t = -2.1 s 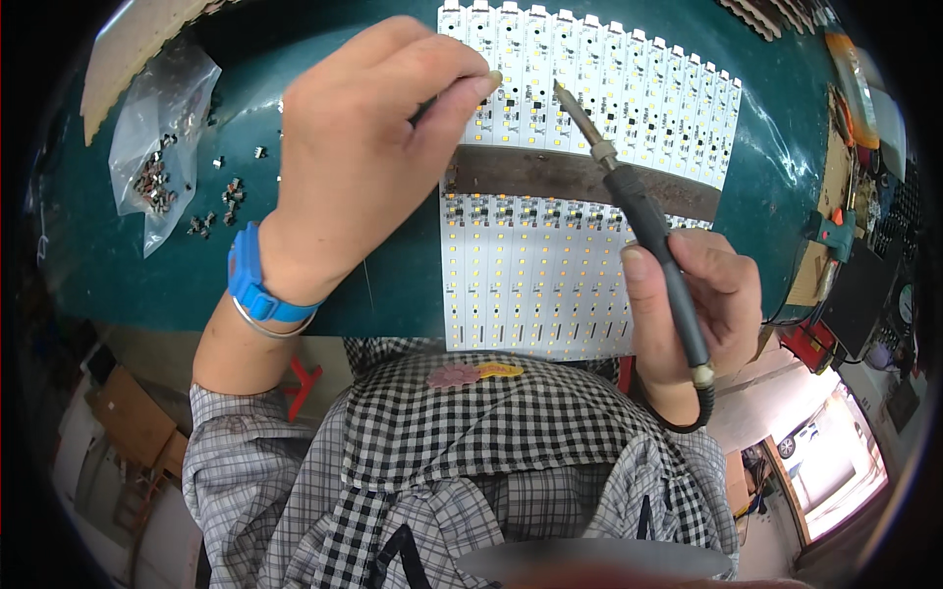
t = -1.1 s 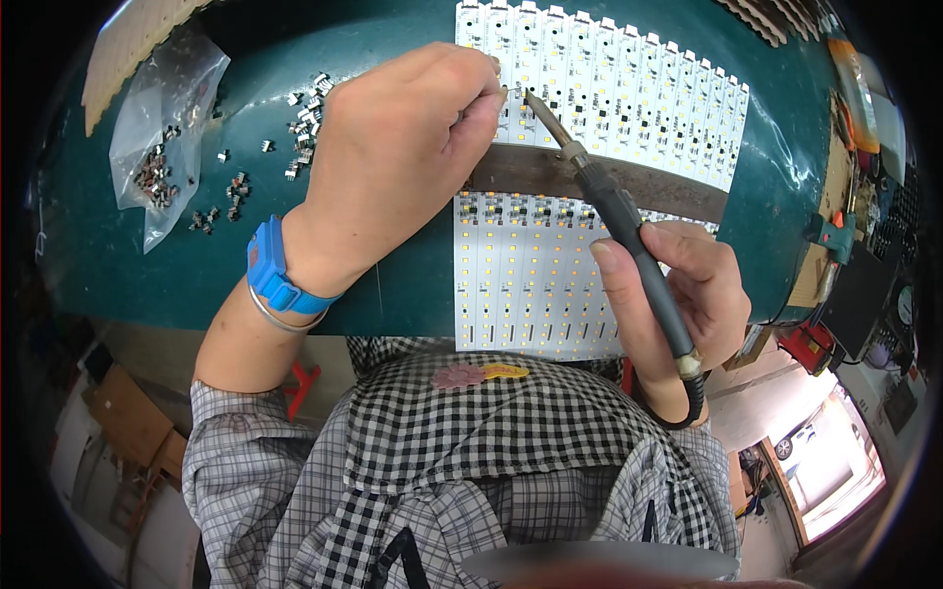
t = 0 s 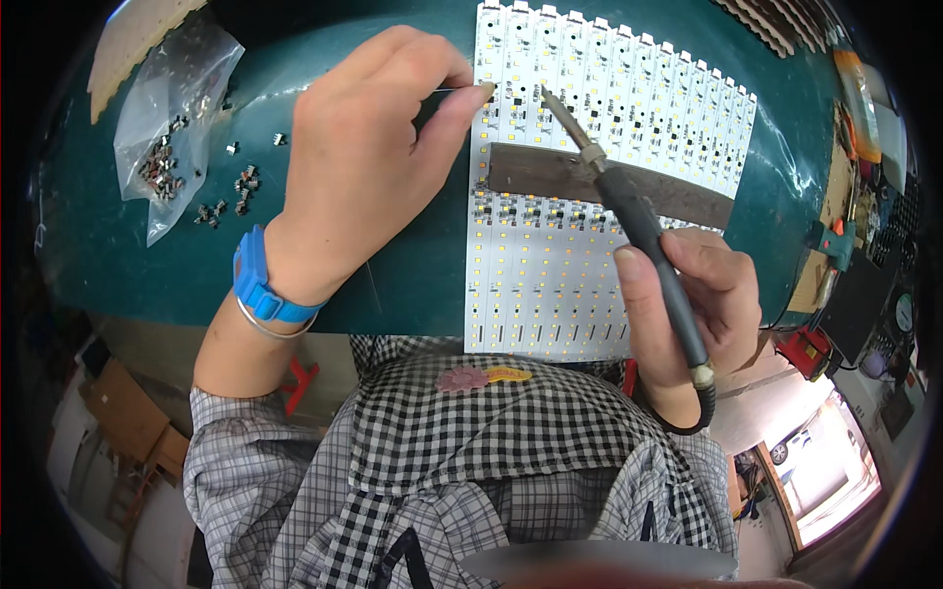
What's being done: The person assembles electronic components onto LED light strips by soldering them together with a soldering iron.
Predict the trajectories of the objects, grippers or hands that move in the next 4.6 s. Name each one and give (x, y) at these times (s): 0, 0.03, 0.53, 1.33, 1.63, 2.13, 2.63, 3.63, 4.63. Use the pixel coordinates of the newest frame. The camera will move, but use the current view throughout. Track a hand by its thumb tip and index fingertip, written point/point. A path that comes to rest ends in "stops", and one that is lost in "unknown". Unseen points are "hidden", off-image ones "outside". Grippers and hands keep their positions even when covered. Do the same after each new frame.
grey soldering iron: (631, 211) (623, 210) (594, 206) (617, 208) (580, 205) (573, 201) (565, 203) (760, 242) (614, 191)
thin solder wire: (474, 87) (472, 86) (493, 92) (447, 86) (472, 97) (473, 97) (474, 95) (470, 96) (485, 96)
left hand: (461, 91)/(464, 79) (459, 91)/(461, 77) (473, 97)/(482, 83) (453, 78)/(440, 76) (451, 96)/(451, 95) (450, 101)/(452, 97) (460, 95)/(460, 94) (455, 92)/(460, 90) (467, 96)/(473, 86)
right hand: (608, 260)/(671, 247) (599, 259)/(662, 245) (567, 246)/(628, 232) (596, 264)/(666, 244) (556, 253)/(621, 230) (547, 248)/(611, 225) (536, 255)/(600, 232) (774, 287)/(793, 263) (610, 228)/(646, 198)

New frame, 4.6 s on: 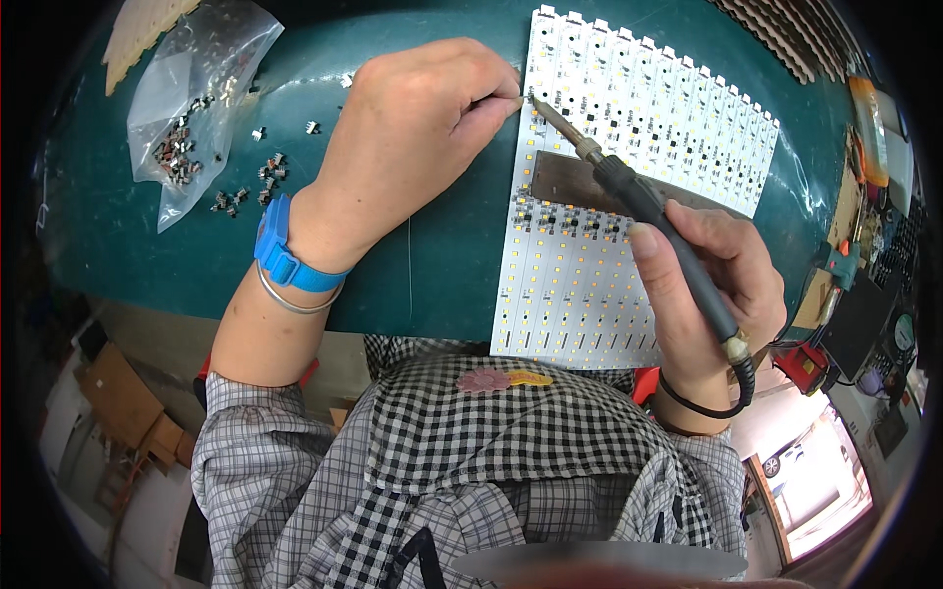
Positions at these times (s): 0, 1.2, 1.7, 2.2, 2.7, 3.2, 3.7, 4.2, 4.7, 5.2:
grey soldering iron: (642, 202) (826, 194) (782, 144) (783, 141) (776, 134) stops
left hand: (502, 97)/(509, 87) (578, 195)/(627, 192) (590, 185)/(621, 176) (592, 192)/(629, 170) (591, 188)/(629, 170) (595, 180)/(634, 164) (599, 186)/(637, 169) unknown
right hand: (636, 238)/(671, 210) (762, 190)/(811, 179) (720, 147)/(764, 129) (718, 151)/(757, 132) (744, 156)/(767, 131) (715, 144)/(753, 127) (718, 146)/(753, 134) (713, 145)/(745, 130) stops

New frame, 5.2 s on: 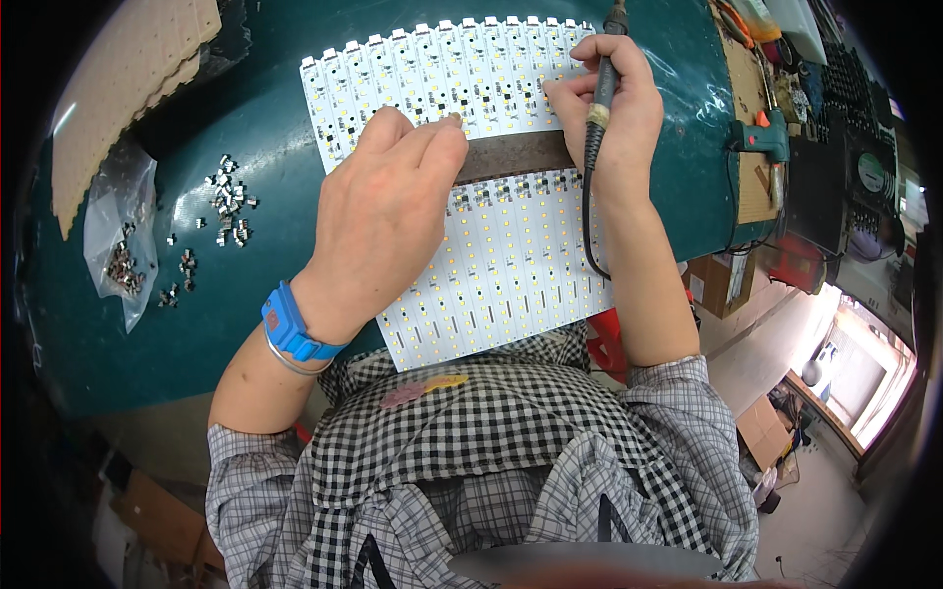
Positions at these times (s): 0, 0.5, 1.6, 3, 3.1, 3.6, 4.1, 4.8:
grey soldering iron: (614, 35) (616, 35) (615, 35) (712, 128) (742, 132) (677, 59) (669, 73) (667, 60)
dark flat metal bar: (511, 153) (511, 153) (511, 153) (644, 121) (684, 117) (722, 168) stops
left hand: (435, 168)/(459, 136) (435, 172)/(457, 141) (437, 161)/(462, 133) (303, 162)/(289, 151) (320, 152)/(304, 140) (330, 163)/(303, 153) (340, 180)/(317, 163) (338, 182)/(315, 167)
right hand: (555, 86)/(579, 59) (553, 83)/(581, 59) (559, 82)/(580, 59) (655, 151)/(685, 137) (689, 146)/(716, 138) (614, 89)/(645, 71) stops

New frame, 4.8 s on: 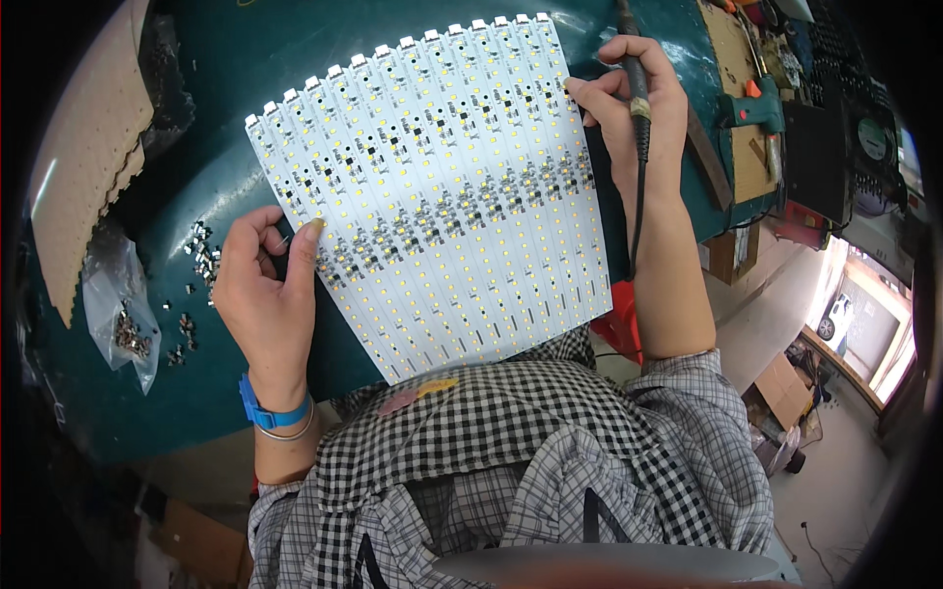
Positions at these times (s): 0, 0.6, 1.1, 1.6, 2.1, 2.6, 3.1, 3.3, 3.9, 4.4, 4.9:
grey soldering iron: (629, 38) (626, 38) (629, 36) (625, 36) (611, 31) (626, 28) (693, 82) (702, 102) (718, 143) (715, 144) (723, 158)
white LED strip panel: (445, 203) (444, 204) (444, 200) (445, 201) (439, 200) (446, 203) (461, 232) (469, 247) (492, 274) (484, 280) (483, 287)
right hand: (572, 82)/(599, 56) (569, 85)/(594, 54) (569, 81)/(595, 49) (567, 80)/(590, 47) (565, 84)/(578, 47) (575, 77)/(596, 42) (641, 130)/(675, 71) (647, 152)/(679, 87) (661, 197)/(691, 118) (654, 203)/(687, 118) (665, 215)/(698, 131)

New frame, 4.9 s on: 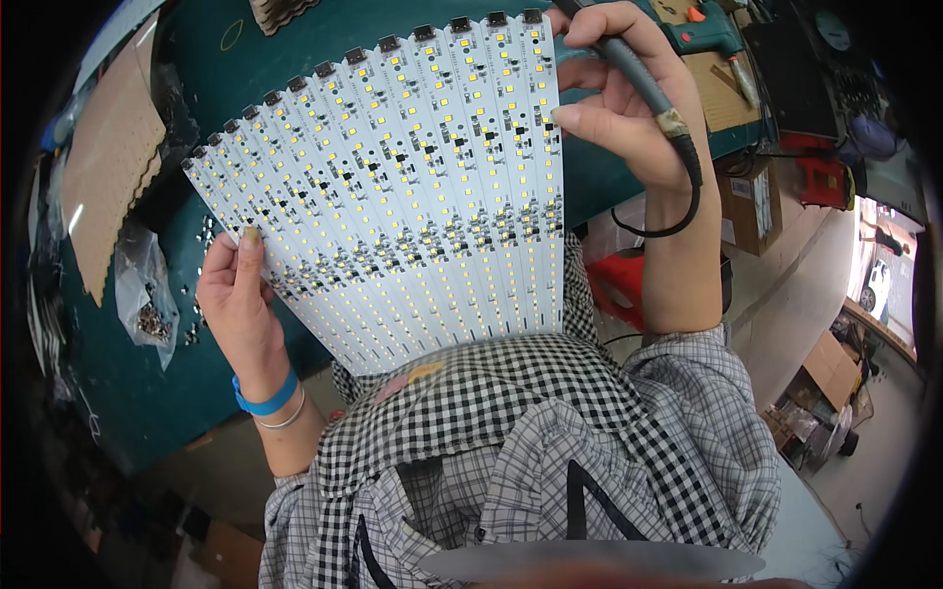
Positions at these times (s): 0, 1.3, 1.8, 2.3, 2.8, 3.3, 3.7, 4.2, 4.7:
grey soldering iron: (610, 44) (630, 9) (611, 38) (615, 40) (620, 40) (610, 45) stops
white LED strip panel: (414, 222) (348, 164) (365, 178) (365, 188) (367, 183) (383, 179) (373, 176) (384, 170) (359, 221)
left hand: (248, 232)/(258, 230) (216, 236)/(203, 224) (248, 272)/(226, 245) (259, 282)/(227, 248) (250, 286)/(223, 247) (237, 296)/(216, 247) (235, 289)/(209, 243) (306, 440)/(150, 422) (276, 359)/(255, 328)
right hand: (569, 115)/(582, 34) (592, 64)/(591, 48) (594, 111)/(578, 75) (625, 135)/(581, 80) (615, 123)/(581, 72) (607, 142)/(575, 73) (598, 145)/(571, 78) (609, 145)/(563, 73) (583, 152)/(566, 84)

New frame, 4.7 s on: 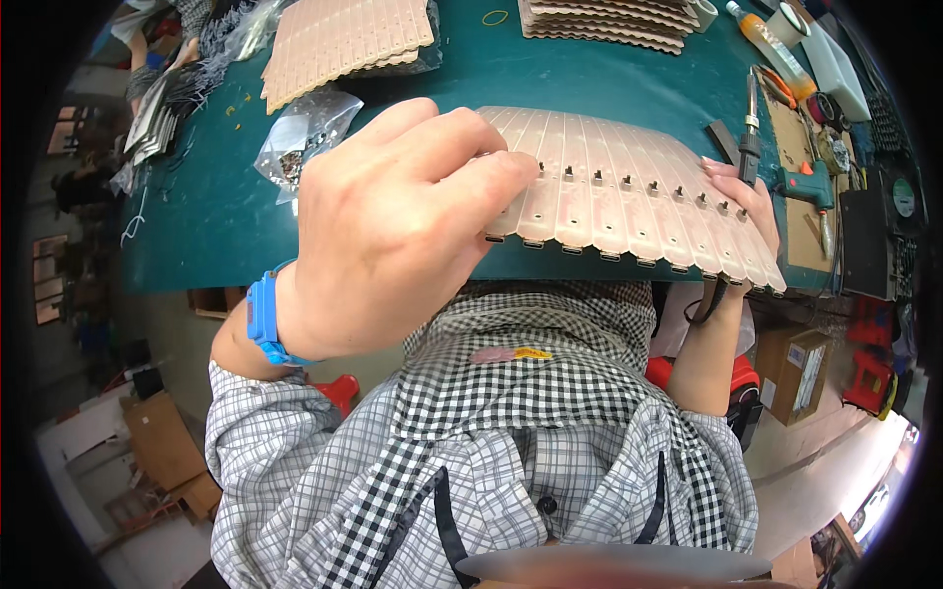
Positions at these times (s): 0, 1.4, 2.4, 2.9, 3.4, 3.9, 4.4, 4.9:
grey soldering iron: (748, 155) (771, 159) (616, 230) (609, 228) (619, 225) (682, 199) (731, 183) (793, 156)
white LED strip panel: (586, 171) (587, 215) (572, 224) (568, 225) (568, 226) (567, 229) (579, 225) (621, 189)
left hand: (471, 213)/(519, 163) (520, 176)/(524, 172) (511, 184)/(522, 180) (514, 183)/(523, 178) (515, 183)/(524, 178) (513, 185)/(521, 178) (511, 184)/(521, 177) (498, 173)/(503, 162)
right hand: (716, 215)/(719, 173) (757, 161)/(764, 111) (622, 252)/(625, 221) (617, 247)/(620, 214) (628, 246)/(635, 215) (699, 227)/(706, 186) (715, 171)/(716, 144) (750, 191)/(791, 157)

